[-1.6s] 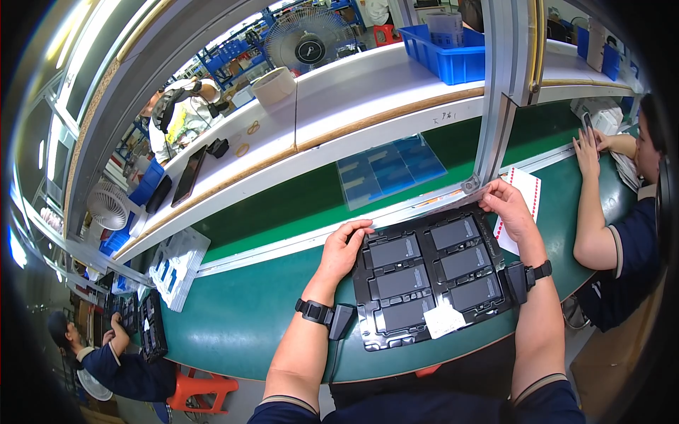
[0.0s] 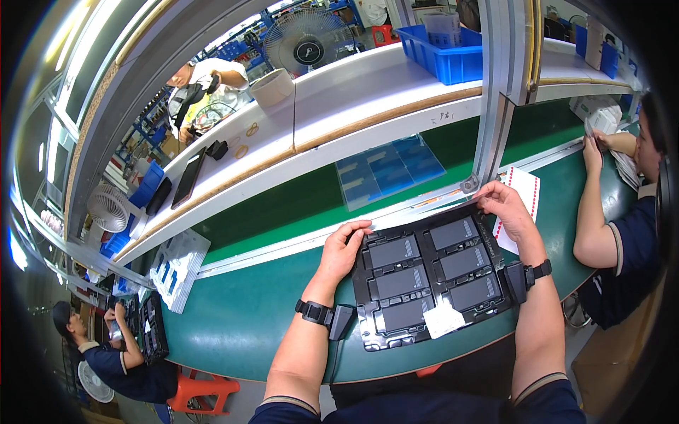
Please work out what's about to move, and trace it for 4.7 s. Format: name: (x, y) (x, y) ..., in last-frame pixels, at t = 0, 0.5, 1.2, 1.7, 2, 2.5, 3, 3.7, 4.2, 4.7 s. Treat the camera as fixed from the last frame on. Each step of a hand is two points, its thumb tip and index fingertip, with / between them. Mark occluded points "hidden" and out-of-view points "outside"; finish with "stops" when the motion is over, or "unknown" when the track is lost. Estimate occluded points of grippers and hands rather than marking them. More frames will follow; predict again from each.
right hand: (479, 200)/(479, 195) (480, 200)/(479, 195) (478, 203)/(477, 197) (471, 200)/(469, 197) stops

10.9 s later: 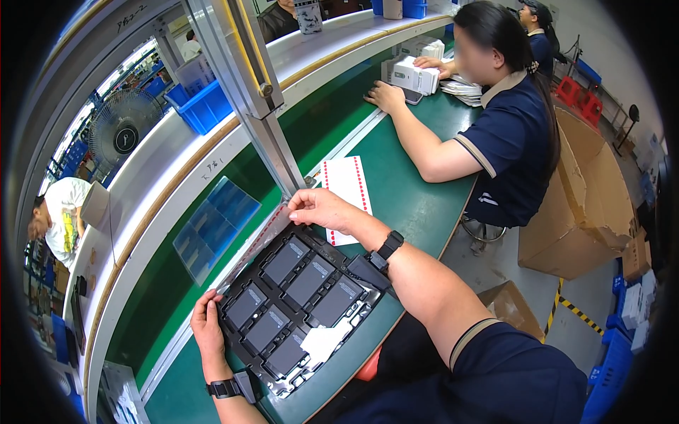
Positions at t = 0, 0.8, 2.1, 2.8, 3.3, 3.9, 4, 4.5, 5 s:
white sticker sheet with red dots: (258, 244) (265, 174) (267, 192) (283, 142) (291, 140) (297, 139) (296, 139) (284, 139) (289, 136)
right hand: (290, 218)/(289, 215) (312, 171)/(308, 172) (311, 174)/(309, 177) (338, 155)/(337, 156) stops

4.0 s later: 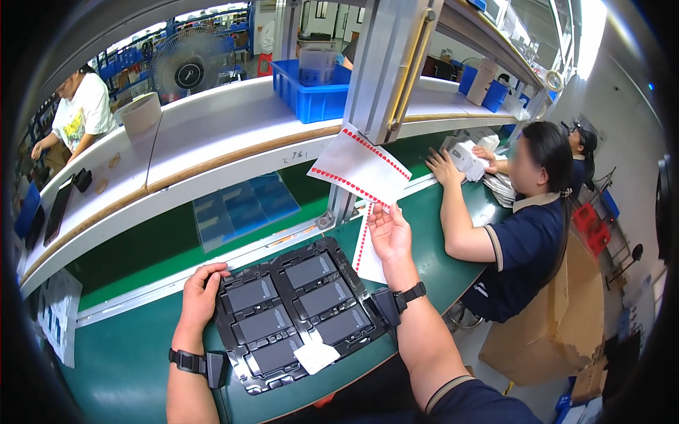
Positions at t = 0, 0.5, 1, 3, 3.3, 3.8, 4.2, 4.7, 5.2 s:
white sticker sheet with red dots: (360, 169) (351, 163) (357, 163) (398, 244) (387, 243) (406, 228) (382, 198) (392, 184) (403, 164)
right hand: (394, 203)/(389, 203) (391, 204)/(390, 201) (392, 202)/(390, 200) (394, 210)/(390, 203) (393, 209)/(387, 204) (385, 220)/(390, 207) (407, 205)/(398, 204) (406, 204)/(405, 202) (404, 202)/(403, 197)

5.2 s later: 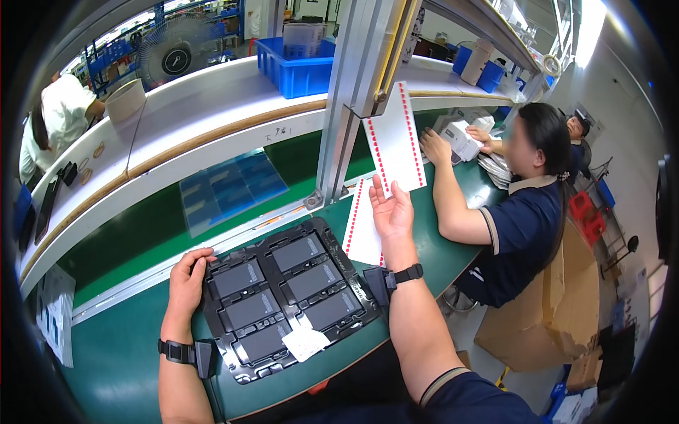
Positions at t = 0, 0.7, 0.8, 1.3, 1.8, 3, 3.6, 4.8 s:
white sticker sheet with red dots: (394, 141) (397, 129) (392, 128) (378, 136) (366, 147) (353, 167) (357, 167) (531, 142)
right hand: (395, 180)/(394, 175) (387, 176)/(382, 175) (383, 177)/(377, 176) (367, 181)/(357, 186) (357, 185)/(351, 191) (368, 209)/(361, 199) (375, 208)/(370, 205) (511, 159)/(511, 155)

